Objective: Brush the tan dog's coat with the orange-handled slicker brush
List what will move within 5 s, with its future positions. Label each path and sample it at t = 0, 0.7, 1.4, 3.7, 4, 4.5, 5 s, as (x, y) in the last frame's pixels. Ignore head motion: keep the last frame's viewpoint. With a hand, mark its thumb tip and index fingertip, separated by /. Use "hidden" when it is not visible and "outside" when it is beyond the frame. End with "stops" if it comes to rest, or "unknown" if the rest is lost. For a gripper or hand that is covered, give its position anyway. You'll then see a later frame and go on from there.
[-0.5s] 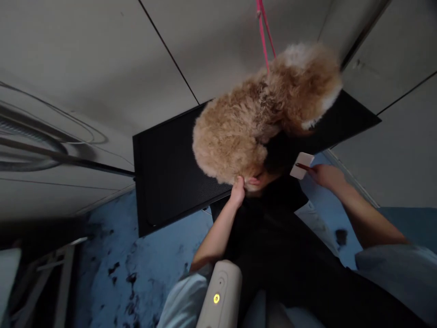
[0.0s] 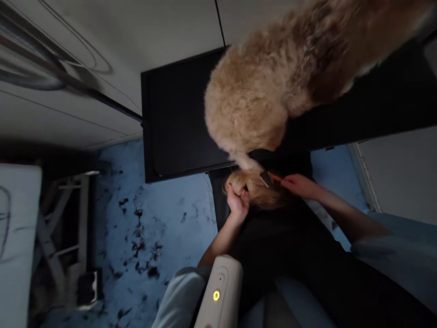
orange-handled slicker brush: (270, 179) (280, 185) (344, 113) outside outside (321, 140) (349, 58)
fluffy tan dog: (280, 82) (274, 55) outside (288, 86) (299, 85) (317, 72) (329, 45)
left hand: (228, 184)/(238, 186) (280, 140)/(279, 145) (267, 120)/(266, 117) (312, 35)/outside outside unknown
right hand: (273, 182)/(278, 191) (285, 194)/(287, 196) (341, 120)/(339, 126) outside/(392, 14) outside/(436, 23) (309, 132)/(311, 138) (346, 72)/(330, 86)

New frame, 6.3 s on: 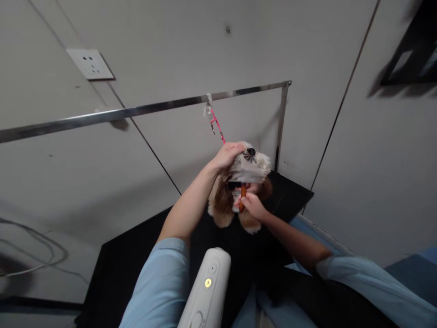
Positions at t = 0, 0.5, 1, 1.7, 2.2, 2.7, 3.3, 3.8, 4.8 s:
orange-handled slicker brush: (243, 190) (236, 209) (247, 186) (249, 184) (241, 203) (253, 177) (239, 207) (242, 186) (232, 191)
fluffy tan dog: (239, 184) (239, 183) (242, 179) (243, 178) (243, 181) (239, 185) (239, 185) (238, 177) (231, 178)
left hand: (249, 147)/(245, 156) (254, 142)/(250, 151) (262, 143)/(258, 153) (262, 140)/(258, 148) (263, 146)/(261, 152) (261, 150)/(258, 154) (254, 143)/(251, 149) (239, 134)/(237, 140) (197, 133)/(201, 139)
right hand: (237, 201)/(239, 205) (232, 204)/(234, 211) (235, 200)/(237, 205) (238, 198)/(240, 203) (237, 199)/(239, 205) (239, 192)/(241, 194) (233, 201)/(236, 209) (234, 202)/(238, 207) (231, 200)/(235, 205)

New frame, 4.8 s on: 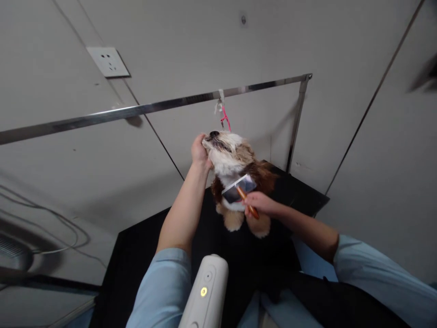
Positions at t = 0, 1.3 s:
orange-handled slicker brush: (241, 191) (232, 197)
fluffy tan dog: (240, 178) (228, 176)
left hand: (207, 130)/(211, 136) (188, 133)/(188, 141)
right hand: (240, 201)/(243, 206) (229, 204)/(233, 207)

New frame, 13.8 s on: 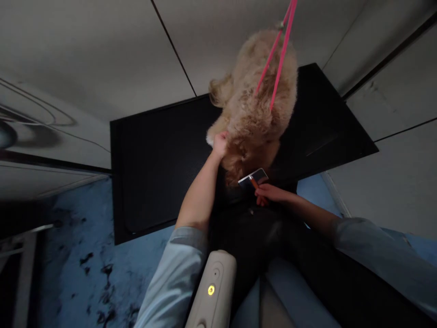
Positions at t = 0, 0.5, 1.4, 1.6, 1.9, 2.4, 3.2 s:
orange-handled slicker brush: (254, 180) (261, 168) (260, 178) (276, 184) (293, 159) (245, 164) (267, 163)
fluffy tan dog: (254, 109) (254, 111) (257, 106) (255, 104) (253, 101) (245, 105) (256, 87)
left hand: (236, 138)/(231, 139) (235, 136)/(230, 140) (259, 159)/(257, 159) (260, 156)/(255, 151) (255, 154)/(254, 150) (233, 149)/(234, 148) (257, 150)/(265, 150)
right hand: (250, 190)/(255, 194) (266, 173)/(265, 176) (263, 183)/(264, 190) (279, 189)/(278, 196) (294, 165)/(294, 175) (263, 155)/(260, 157) (288, 162)/(283, 162)

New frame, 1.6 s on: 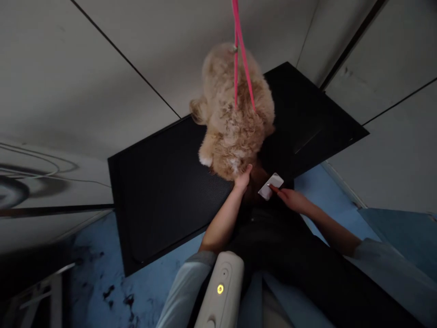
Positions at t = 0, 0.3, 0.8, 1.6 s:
orange-handled slicker brush: (272, 187) (282, 160) (236, 174) (257, 169)
fluffy tan dog: (234, 114) (231, 112) (223, 118) (229, 100)
left hand: (250, 162)/(245, 158) (245, 162)/(243, 157) (221, 162)/(222, 161) (244, 158)/(253, 157)
right hand: (275, 191)/(276, 198) (284, 165)/(287, 175) (251, 161)/(250, 164) (277, 165)/(273, 164)

